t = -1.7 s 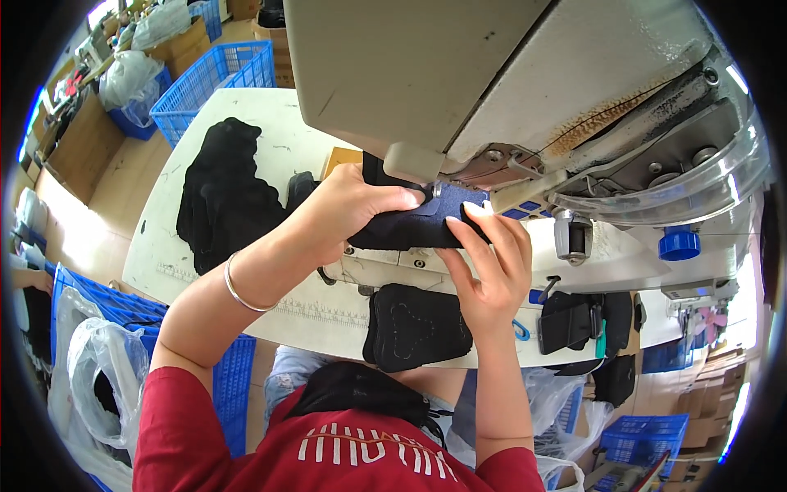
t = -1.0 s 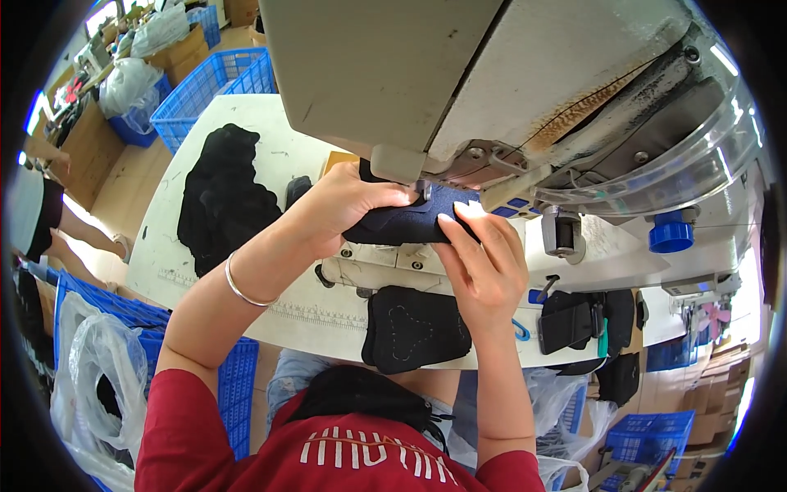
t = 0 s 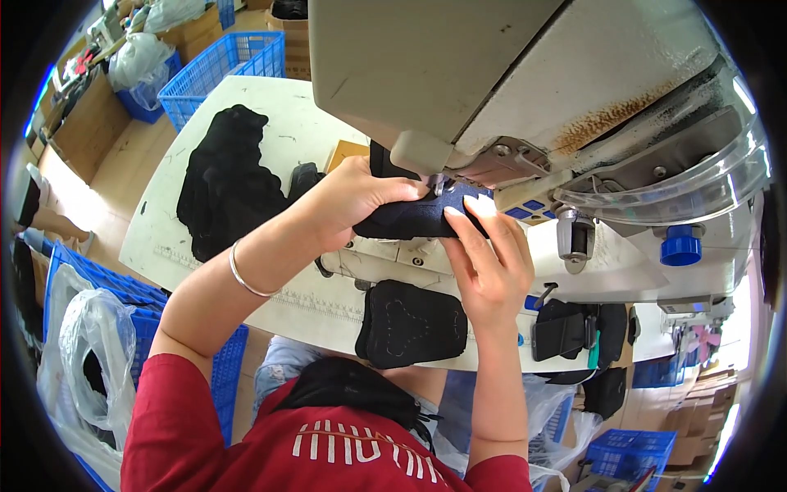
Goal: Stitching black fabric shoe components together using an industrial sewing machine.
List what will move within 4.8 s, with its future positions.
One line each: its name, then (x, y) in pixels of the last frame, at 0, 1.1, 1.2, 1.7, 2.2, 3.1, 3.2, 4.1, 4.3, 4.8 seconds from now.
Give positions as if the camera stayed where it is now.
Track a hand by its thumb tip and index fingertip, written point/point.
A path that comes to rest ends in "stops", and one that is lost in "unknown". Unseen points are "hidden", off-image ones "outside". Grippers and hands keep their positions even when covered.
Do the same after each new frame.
left hand: (419, 190)/(425, 185) (418, 191)/(422, 188) (416, 197)/(419, 193) (423, 201)/(425, 202) (417, 216)/(418, 217) (407, 213)/(399, 220) (410, 214)/(397, 223) (413, 200)/(404, 208) (413, 192)/(403, 198) (413, 192)/(404, 219)
right hand: (449, 240)/(459, 214) (486, 238)/(526, 216) (481, 243)/(508, 223) (450, 245)/(441, 253) (440, 245)/(431, 257) (447, 246)/(440, 263) (447, 246)/(440, 264) (451, 238)/(439, 242) (448, 233)/(436, 239) (436, 220)/(420, 231)

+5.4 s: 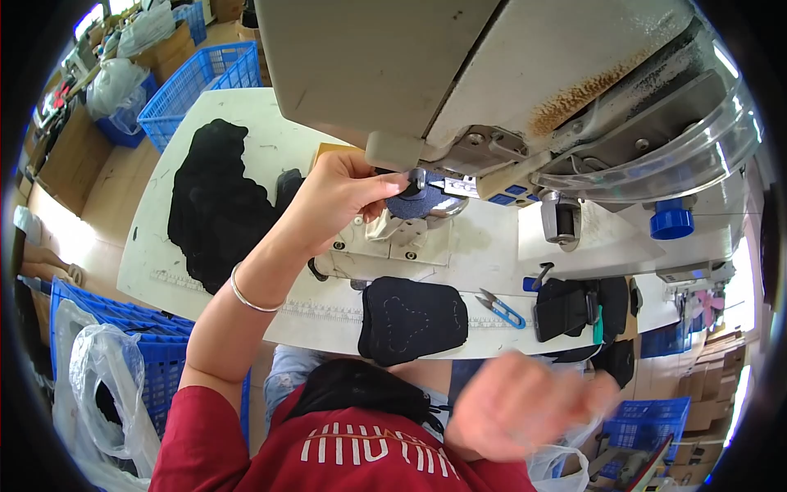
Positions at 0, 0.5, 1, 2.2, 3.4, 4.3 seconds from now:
black fabric shoe tongue panel with patch: (406, 197) (406, 192) (408, 193) (375, 185) (362, 198) (370, 212)
left hand: (397, 178)/(397, 188) (395, 173)/(393, 186) (397, 174)/(385, 191) (360, 180)/(362, 196) (372, 215)/(380, 219) (409, 236)/(408, 247)
right hand: (595, 413)/(558, 411) outside/(651, 484) (622, 468)/(612, 467) (421, 238)/(420, 204) (444, 229)/(436, 195) (423, 248)/(416, 255)

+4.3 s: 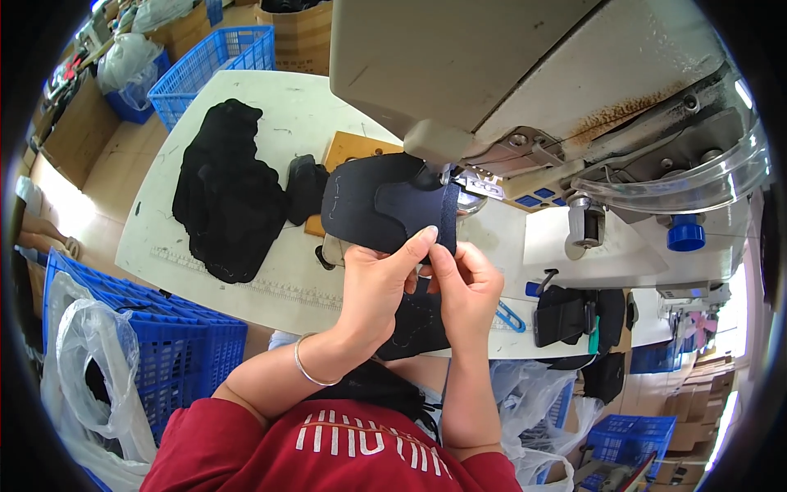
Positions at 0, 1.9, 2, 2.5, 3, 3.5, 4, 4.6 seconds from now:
black fabric shoe tongue panel with patch: (390, 204) (391, 190) (390, 185) (389, 175) (383, 162) (376, 161) (367, 201) (383, 207)
left hand: (427, 232)/(425, 242) (423, 211)/(428, 217) (422, 202)/(427, 209) (424, 189)/(428, 197) (422, 182)/(426, 187) (424, 178)/(427, 183) (428, 217)/(429, 205) (390, 185)/(396, 183)
right hand: (440, 245)/(431, 252) (444, 224)/(436, 233) (443, 218)/(431, 228) (440, 220)/(427, 230) (393, 300)/(386, 304) (402, 311)/(393, 315) (420, 305)/(412, 307) (435, 235)/(440, 204)

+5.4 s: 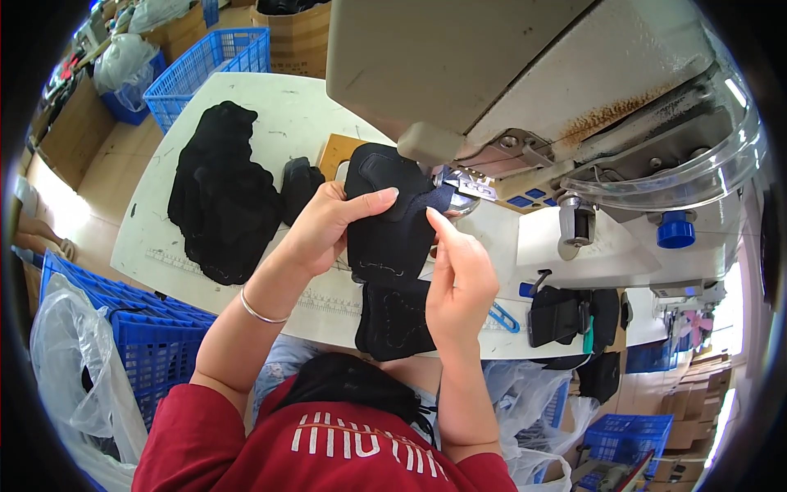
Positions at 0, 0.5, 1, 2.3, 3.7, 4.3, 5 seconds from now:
black fabric shoe tongue panel with patch: (391, 214) (392, 218) (405, 217) (427, 216) (418, 203) (420, 196) (418, 195)
left hand: (390, 192)/(398, 196) (391, 202)/(400, 203) (405, 222)/(413, 216) (432, 212)/(438, 216) (417, 175)/(422, 184) (395, 157)/(394, 170) (396, 183)/(401, 187)
right hand: (439, 244)/(436, 213) (422, 251)/(429, 222) (452, 246)/(450, 221) (498, 219)/(521, 205) (455, 224)/(455, 210) (458, 229)/(458, 211) (461, 226)/(462, 205)

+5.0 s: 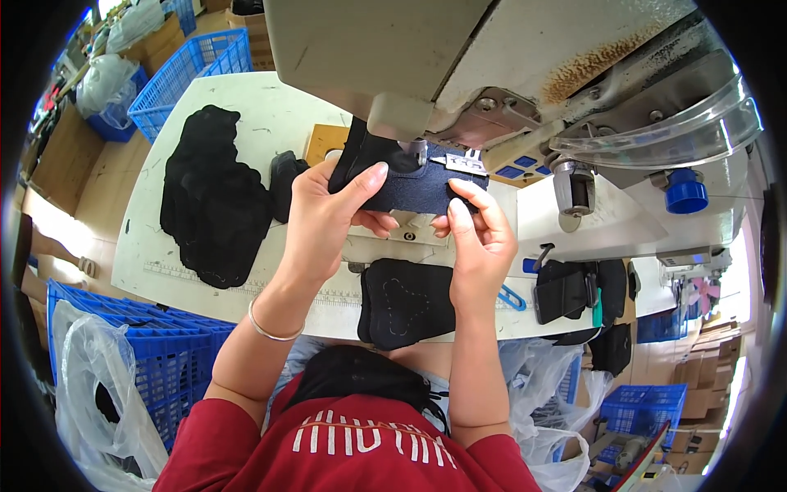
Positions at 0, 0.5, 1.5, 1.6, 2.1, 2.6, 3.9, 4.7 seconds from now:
black fabric shoe tongue panel with patch: (406, 177) (400, 174) (402, 173) (392, 219) (391, 298) (416, 328) (457, 302) (457, 305)
left hand: (381, 167)/(388, 170) (385, 175)/(392, 176) (377, 176)/(378, 171) (366, 225)/(367, 216) (362, 273)/(367, 270) (392, 299)/(397, 290) (390, 339)/(410, 333) (392, 336)/(397, 305)
right hand: (454, 205)/(453, 182) (467, 194)/(462, 178) (536, 185)/(512, 181) (496, 207)/(486, 192) (434, 278)/(429, 283) (465, 283)/(451, 291) (479, 324)/(491, 332) (481, 327)/(492, 339)

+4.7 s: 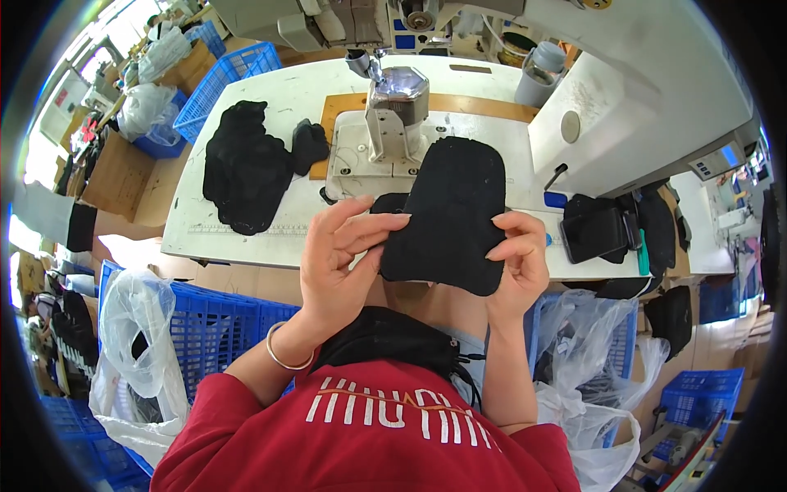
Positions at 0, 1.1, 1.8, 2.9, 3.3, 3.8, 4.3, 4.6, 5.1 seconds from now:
black fabric shoe tongue panel with patch: (448, 218) (422, 246) (403, 247) (264, 187) stops
left hand: (378, 247)/(365, 200) (370, 204)/(379, 203) (352, 220)/(370, 220) (268, 196)/(222, 187) (302, 221)/(242, 185) (284, 208)/(238, 184) (289, 213)/(282, 214) (314, 167)/(295, 154) (317, 140)/(311, 140)
right hand: (480, 244)/(490, 254) (460, 214)/(434, 217) (433, 211)/(407, 216) (499, 222)/(494, 220) (494, 223)/(494, 220) (499, 218)/(501, 218) (507, 217)/(510, 218) (512, 219)/(513, 221) (501, 222)/(504, 217)

